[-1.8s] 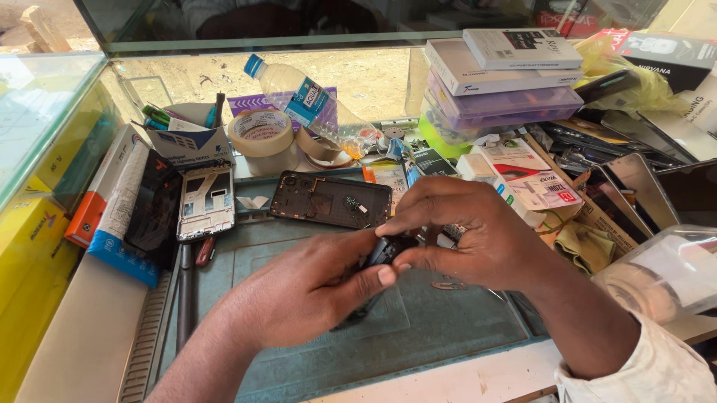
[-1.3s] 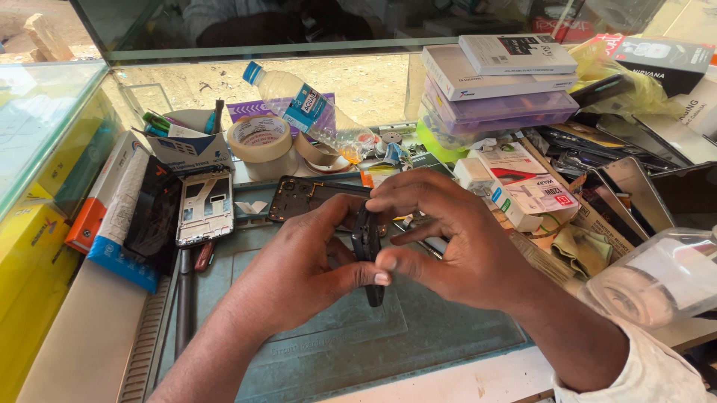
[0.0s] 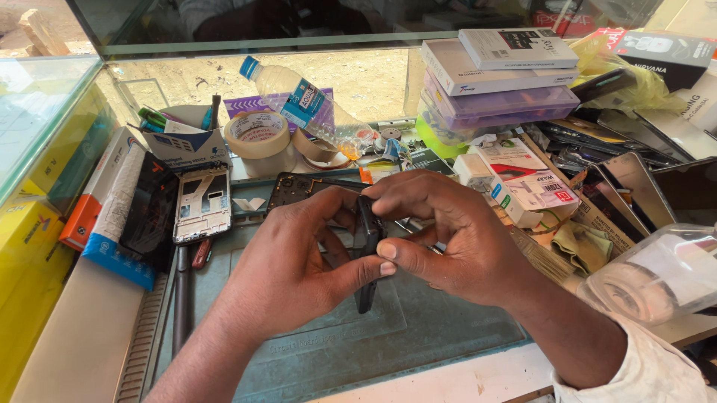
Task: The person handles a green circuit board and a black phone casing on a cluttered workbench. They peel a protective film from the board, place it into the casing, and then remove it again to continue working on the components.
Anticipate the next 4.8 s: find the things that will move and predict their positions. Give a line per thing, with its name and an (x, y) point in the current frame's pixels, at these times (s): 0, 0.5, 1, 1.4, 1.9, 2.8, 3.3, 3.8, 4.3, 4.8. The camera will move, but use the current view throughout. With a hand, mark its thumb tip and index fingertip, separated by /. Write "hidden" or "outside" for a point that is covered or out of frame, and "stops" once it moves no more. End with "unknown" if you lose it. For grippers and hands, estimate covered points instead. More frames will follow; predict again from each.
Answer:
phone body with green circuit board: (363, 253) (363, 267) (369, 278) (370, 278) (373, 283) (353, 267) (353, 261) (354, 261) (362, 264) (364, 263)
black phone casing frame: (371, 250) (370, 262) (376, 272) (377, 273) (382, 278) (360, 264) (360, 259) (360, 259) (368, 261) (370, 261)
metal tweezers: hidden hidden hidden hidden hidden (425, 231) (443, 220) (436, 231) (435, 243) (389, 223)
left hand: (389, 270)/(363, 223) (391, 287)/(373, 233) (396, 297)/(384, 244) (393, 298)/(378, 245) (396, 306)/(393, 235) (363, 233)/(395, 233) (361, 221)/(383, 245) stops
right hand: (390, 249)/(387, 212) (390, 260)/(385, 221) (391, 279)/(397, 247) (391, 286)/(396, 245) (452, 289)/(455, 274) (450, 297)/(447, 279) (416, 232)/(416, 215) (404, 234)/(398, 220) (405, 238)/(408, 225) (403, 255)/(401, 230)

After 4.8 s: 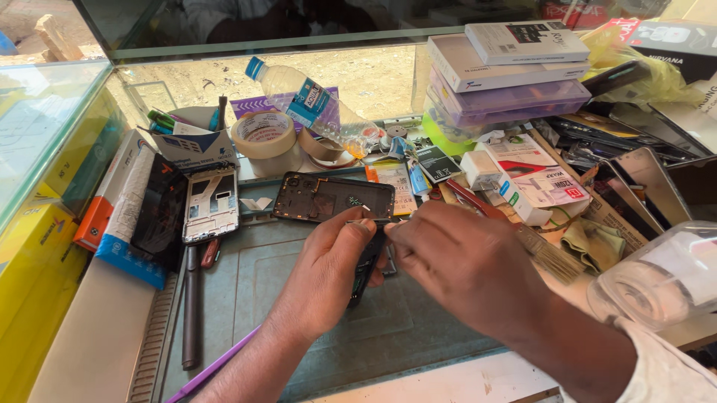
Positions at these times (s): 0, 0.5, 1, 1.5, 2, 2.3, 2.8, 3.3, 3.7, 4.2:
phone body with green circuit board: (363, 265) (366, 264) (342, 249) (356, 247) (366, 250) (370, 239) (367, 227) (359, 226) (351, 221) (346, 222)
black phone casing frame: (369, 263) (371, 261) (348, 246) (365, 247) (375, 250) (382, 239) (388, 231) (396, 218) (399, 213) (392, 231)
left hand: (365, 222)/(381, 243) (367, 231)/(382, 240) (335, 209)/(370, 217) (346, 203)/(374, 208) (347, 203)/(383, 201) (352, 210)/(377, 190) (354, 221)/(367, 176) (339, 209)/(347, 162) (327, 196)/(342, 162) (286, 177)/(337, 161)
right hand: (401, 257)/(398, 232) (406, 237)/(395, 228) (431, 280)/(419, 276) (361, 288)/(369, 198) (366, 283)/(371, 200) (374, 270)/(385, 188) (384, 265)/(405, 181) (392, 254)/(419, 174) (394, 246)/(418, 165) (396, 252)/(400, 171)

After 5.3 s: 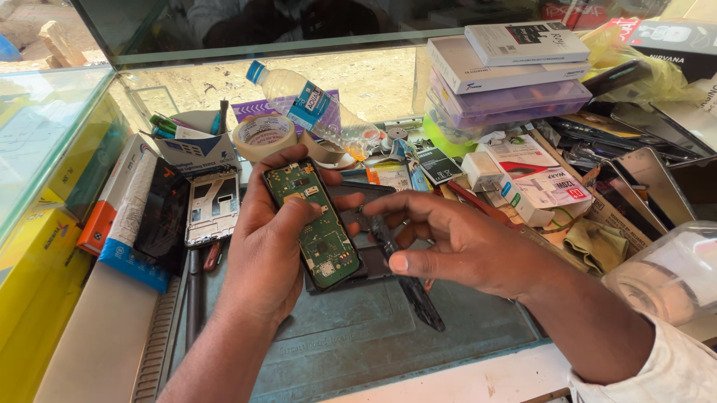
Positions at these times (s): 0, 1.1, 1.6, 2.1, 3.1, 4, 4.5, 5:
phone body with green circuit board: (314, 224) (382, 270) (386, 246) (392, 236) (353, 205) (378, 217) (375, 227) (391, 333)
black phone casing frame: (403, 272) (395, 244) (396, 235) (399, 234) (353, 202) (378, 214) (375, 223) (391, 331)
left hand: (312, 205)/(303, 150) (355, 234)/(371, 179) (371, 214)/(368, 164) (374, 221)/(386, 210) (322, 194)/(329, 178) (368, 228)/(357, 200) (368, 245)/(360, 222) (380, 335)/(367, 302)
right hand: (394, 262)/(369, 214) (384, 261)/(376, 190) (386, 254)/(381, 189) (385, 267)/(377, 204) (409, 216)/(394, 194) (401, 252)/(393, 206) (397, 264)/(393, 239) (398, 317)/(419, 296)

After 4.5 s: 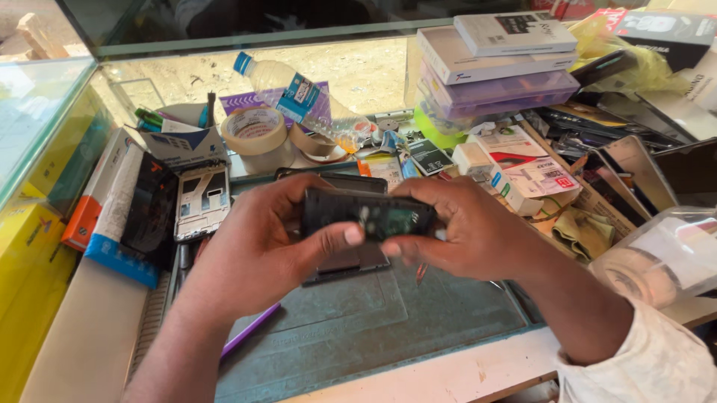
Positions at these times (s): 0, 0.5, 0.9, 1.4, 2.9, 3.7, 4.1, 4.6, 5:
phone body with green circuit board: (367, 219) (386, 324) stops
black phone casing frame: (367, 216) (386, 322) stops
clear plastic bottle with blue cap: (300, 101) (300, 101) (300, 101) (300, 101) (300, 101) (294, 100) (325, 30) (346, 44) (353, 60)
left hand: (359, 237)/(351, 214) (373, 326)/(360, 294) (349, 249)/(332, 231) (363, 269)/(356, 258) (364, 276)/(359, 263) stops
right hand: (389, 256)/(385, 231) (391, 308)/(412, 287) (411, 219)/(421, 213) (416, 134)/(425, 128) (394, 138)/(377, 123) (328, 137)/(329, 83) (320, 83)/(342, 36) (346, 90)/(372, 36) (354, 110)/(386, 71)

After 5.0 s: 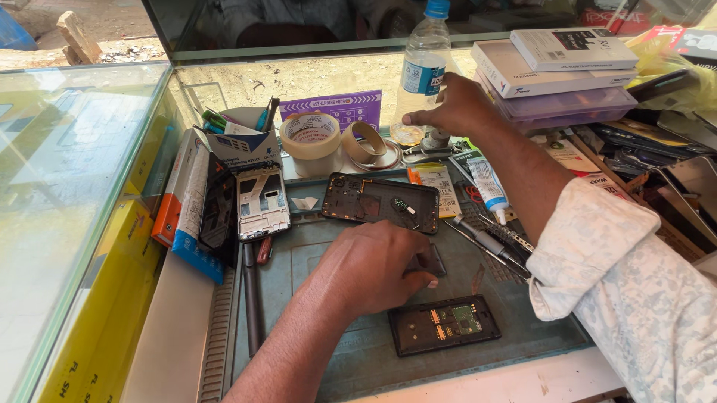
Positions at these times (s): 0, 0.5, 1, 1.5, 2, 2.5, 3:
clear plastic bottle with blue cap: (423, 74) (392, 67) stops
cream masking tape roll: (309, 133) (308, 137) (359, 133) (357, 150) stops
small round wire spool: hidden hidden hidden hidden hidden (305, 124) (367, 158)
left hand: (430, 285)/(425, 269) (434, 285)/(425, 266) (434, 289)/(425, 270) (432, 290)/(423, 269) (416, 280)/(405, 267) (431, 284)/(415, 262) (298, 207)/(300, 206)
right hand: (407, 120)/(439, 83) (322, 158)/(320, 144) (375, 146)/(378, 135) (323, 135)/(320, 128) (325, 158)/(311, 155) (310, 130)/(309, 106) (376, 173)/(368, 143)

